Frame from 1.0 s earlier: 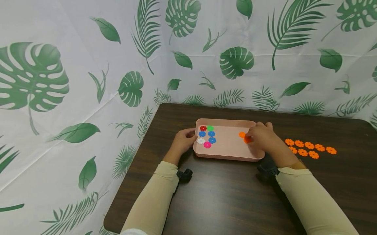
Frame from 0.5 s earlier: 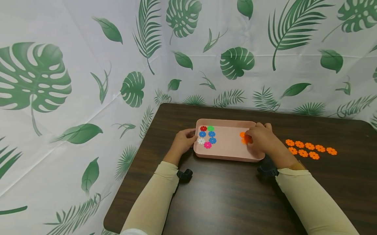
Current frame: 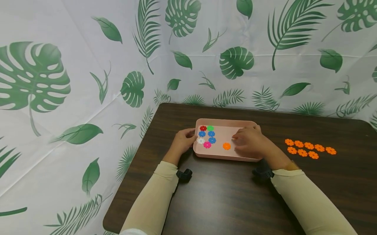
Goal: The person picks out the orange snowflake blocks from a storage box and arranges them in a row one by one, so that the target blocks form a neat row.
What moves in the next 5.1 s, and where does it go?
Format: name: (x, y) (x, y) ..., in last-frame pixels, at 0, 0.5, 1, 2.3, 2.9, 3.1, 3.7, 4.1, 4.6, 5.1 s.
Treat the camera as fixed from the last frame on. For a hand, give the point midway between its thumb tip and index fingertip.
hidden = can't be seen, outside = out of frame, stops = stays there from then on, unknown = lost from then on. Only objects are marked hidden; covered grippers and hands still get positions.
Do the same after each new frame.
orange snowflake block: (227, 146) (226, 146) (230, 143) (312, 148) (327, 156) stops
right hand: (235, 143) (228, 148) (231, 144) (313, 149) (330, 157) (330, 158) (330, 158) (327, 154) (291, 134) (260, 128)

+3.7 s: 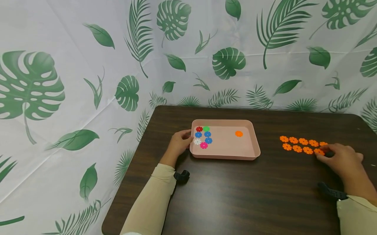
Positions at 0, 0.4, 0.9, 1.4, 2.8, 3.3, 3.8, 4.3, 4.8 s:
orange snowflake block: (239, 134) (239, 134) (239, 134) (239, 134) (237, 133) (238, 133) (245, 128) (260, 127) (300, 136)
right hand: (324, 153) (320, 149) (285, 131) (254, 126) (238, 133) (238, 135) (244, 129) (260, 129) (298, 137)

